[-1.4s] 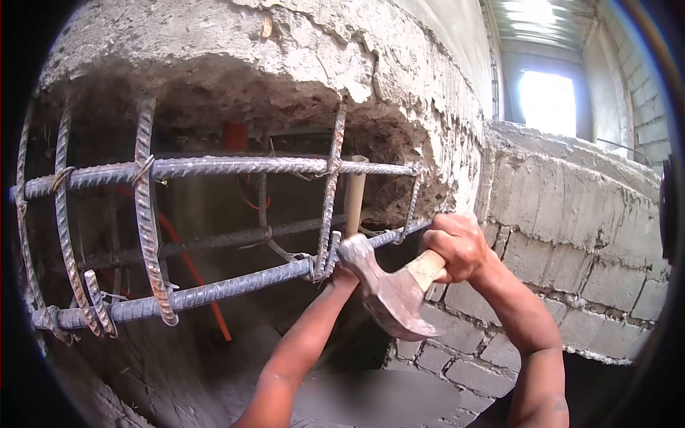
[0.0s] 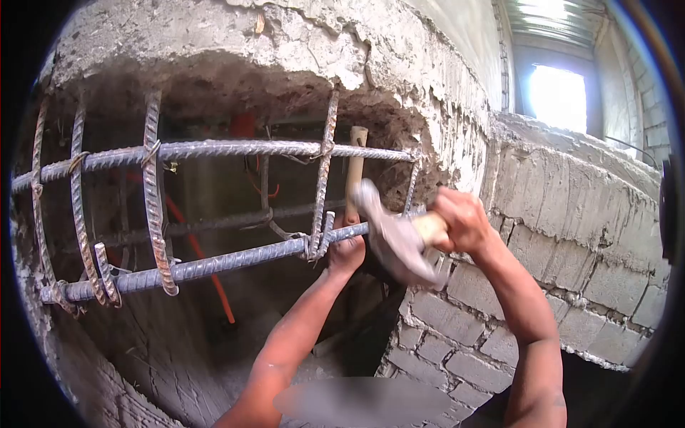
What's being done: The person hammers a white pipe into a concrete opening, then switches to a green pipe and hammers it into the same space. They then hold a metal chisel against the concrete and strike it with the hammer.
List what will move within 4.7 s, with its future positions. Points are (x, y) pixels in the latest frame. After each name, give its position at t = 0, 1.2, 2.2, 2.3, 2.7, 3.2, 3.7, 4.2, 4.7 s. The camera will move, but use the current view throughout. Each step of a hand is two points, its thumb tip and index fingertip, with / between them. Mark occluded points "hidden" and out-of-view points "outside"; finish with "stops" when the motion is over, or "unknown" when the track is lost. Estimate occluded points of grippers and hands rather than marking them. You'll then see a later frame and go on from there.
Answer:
claw hammer with wooden handle: (420, 233) (429, 253) outside outside outside hidden outside (435, 410) (437, 377)
white pipe: (354, 180) (349, 194) (488, 419) (504, 427) outside hidden outside hidden hidden
green pipe: hidden hidden outside outside outside hidden (528, 410) (347, 328) (363, 210)
left hand: (353, 216)/(354, 218) (350, 232)/(352, 228) (444, 426)/(434, 426) outside outside outside outside (343, 342)/(336, 340) (352, 236)/(341, 233)
right hand: (417, 235)/(437, 211) (426, 264)/(446, 241) (493, 419)/(498, 417) outside outside unknown

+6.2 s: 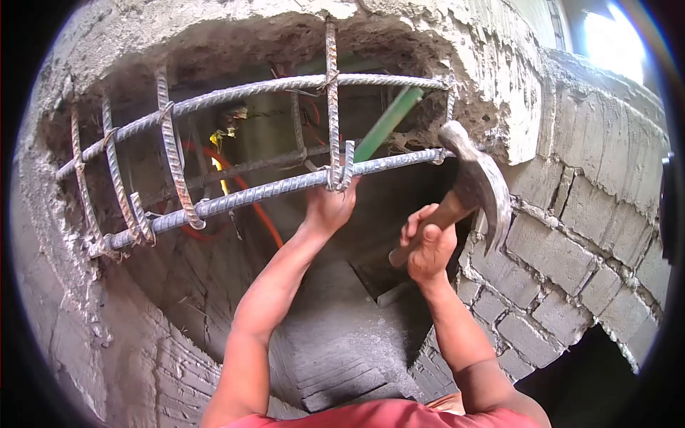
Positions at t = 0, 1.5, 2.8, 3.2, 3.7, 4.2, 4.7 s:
claw hammer with wooden handle: (449, 209) (504, 164) (494, 98) (482, 97) (464, 77) (480, 74) (545, 264)
green pipe: (382, 129) (398, 111) (395, 111) (391, 106) (387, 109) (398, 105) (394, 162)
left hand: (359, 167)/(356, 160) (392, 149)/(390, 162) (395, 150)/(395, 165) (395, 143)/(399, 157) (391, 142)/(392, 156) (406, 151)/(403, 151) (391, 194)/(392, 195)
right hand: (434, 230)/(422, 213) (481, 164)/(489, 146) (488, 112)/(491, 99) (479, 108)/(486, 101) (472, 103)/(479, 94) (479, 98)/(482, 88) (529, 257)/(526, 257)

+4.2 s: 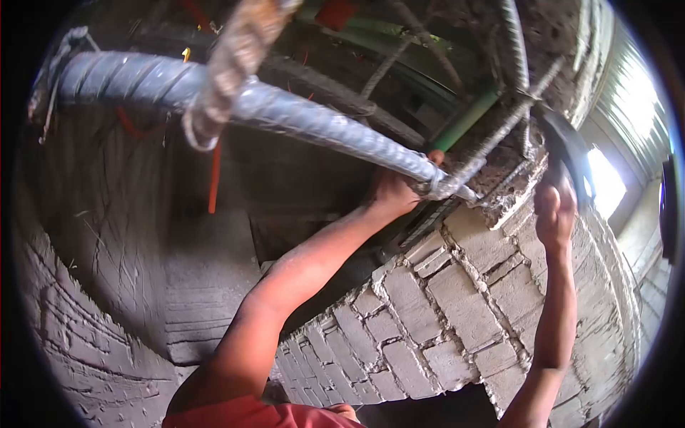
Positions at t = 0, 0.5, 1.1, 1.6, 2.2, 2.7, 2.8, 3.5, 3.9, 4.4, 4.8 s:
claw hammer with wooden handle: (557, 171) (499, 331) (469, 368) (459, 396) outside outside outside hidden hidden outside (486, 398)
green pipe: (460, 126) (431, 178) (449, 180) (425, 198) (353, 318) outside outside outside outside hidden hidden
metal chisel: hidden hidden hidden hidden hidden hidden hidden hidden outside outside (524, 357)
left hand: (434, 170)/(428, 166) (409, 207)/(394, 203) (431, 216)/(394, 218) (409, 223)/(369, 230) (338, 339)/(322, 346) outside outside outside outside outside (490, 350)/(476, 352)
right hand: (550, 191)/(542, 176) (494, 322)/(479, 317) (464, 371)/(455, 380) (452, 405)/(450, 406) outside outside outside unknown

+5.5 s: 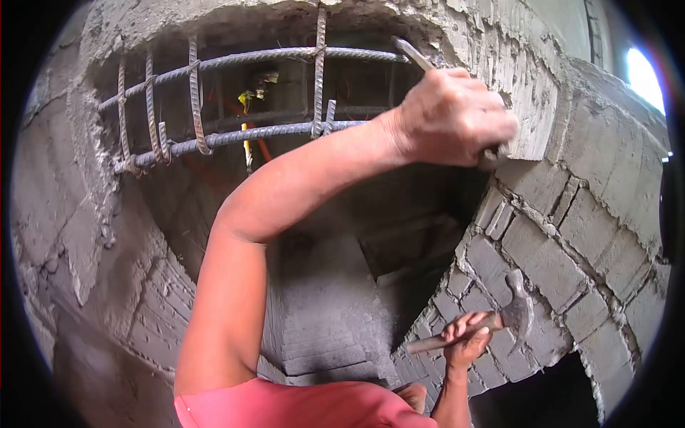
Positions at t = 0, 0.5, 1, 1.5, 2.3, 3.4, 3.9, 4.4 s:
claw hammer with wooden handle: (476, 330) (450, 299) (456, 235) (452, 205) (535, 333) (549, 313) (558, 305) (479, 229)
metal chisel: (449, 98) (434, 84) (436, 83) (436, 82) (438, 84) (432, 77) (428, 71) (427, 68)
left hand: (502, 133)/(492, 131) (484, 110)/(471, 101) (471, 106)/(471, 99) (469, 102)/(468, 96) (464, 96)/(472, 87) (465, 93)/(468, 84) (456, 88)/(463, 78) (455, 74)/(453, 67)
right hand: (489, 329)/(473, 319) (460, 309)/(443, 287) (473, 273)/(446, 235) (482, 246)/(456, 227) outside/(554, 383) (527, 394)/(541, 337) (535, 386)/(543, 318) (502, 243)/(491, 242)

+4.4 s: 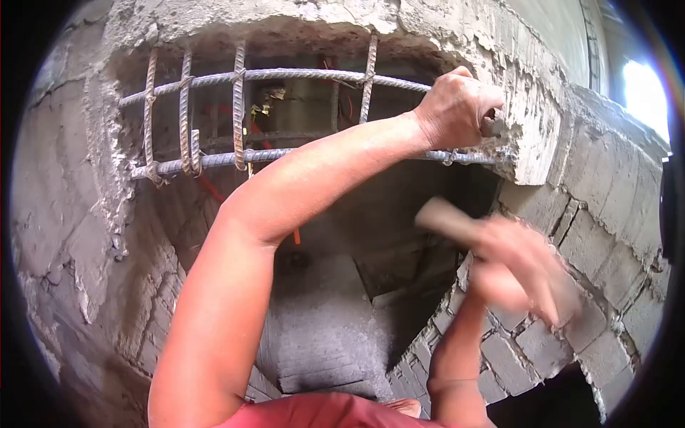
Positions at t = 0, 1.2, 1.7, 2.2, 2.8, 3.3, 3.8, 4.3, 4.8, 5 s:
claw hammer with wooden handle: (505, 251) (472, 310) (487, 291) (475, 329) (462, 317) (471, 234) (494, 280) (479, 323) (496, 336) (522, 319)
metal chisel: (469, 107) (455, 127) (455, 116) (460, 123) (446, 108) (435, 99) (440, 100) (468, 114) (463, 106) (461, 107)
left hand: (487, 112)/(487, 106) (496, 161)/(477, 147) (490, 135)/(479, 129) (502, 149)/(490, 143) (496, 125)/(469, 116) (486, 113)/(452, 113) (488, 111)/(455, 108) (510, 122)/(500, 126) (488, 115)/(489, 108) (490, 117)/(483, 108)
right hand: (526, 263)/(514, 262) (476, 340)/(458, 301) (505, 318)/(480, 269) (488, 385)/(487, 329) (467, 349)/(456, 303) (456, 262)/(451, 233) (488, 312)/(474, 267) (475, 347)/(457, 300) (517, 384)/(503, 326) (533, 402)/(547, 335)

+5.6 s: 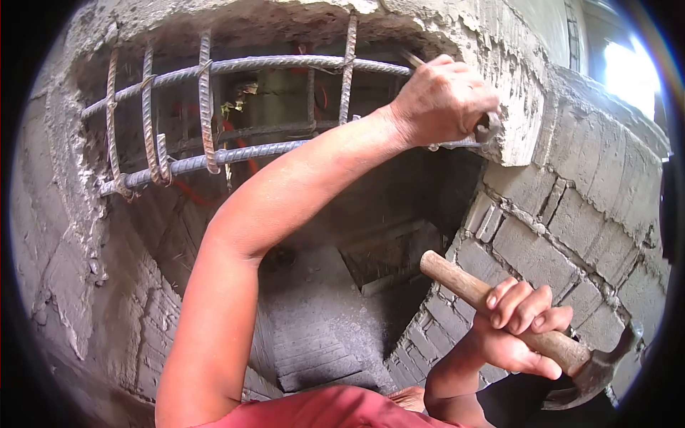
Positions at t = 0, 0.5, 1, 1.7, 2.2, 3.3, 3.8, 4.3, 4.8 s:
claw hammer with wooden handle: (524, 324) (512, 323) (502, 260) (553, 311) (549, 301) (529, 323) (514, 321) (548, 311) (534, 293)
metal chisel: (452, 94) (455, 94) (453, 83) (457, 91) (467, 94) (450, 95) (453, 90) (458, 92) (451, 84)
left hand: (493, 115)/(478, 107) (480, 109)/(481, 100) (483, 90)/(468, 81) (477, 104)/(483, 96) (477, 93)/(480, 87) (481, 106)/(472, 101) (476, 97)/(472, 88) (465, 93)/(474, 86) (477, 86)/(473, 78)
right hand: (560, 374)/(539, 320) (535, 376)/(528, 323) (533, 270)/(491, 251) (564, 390)/(576, 337) (594, 369)/(593, 315) (556, 386)/(553, 335) (538, 391)/(534, 331) (556, 399)/(578, 343) (580, 319)/(552, 279)

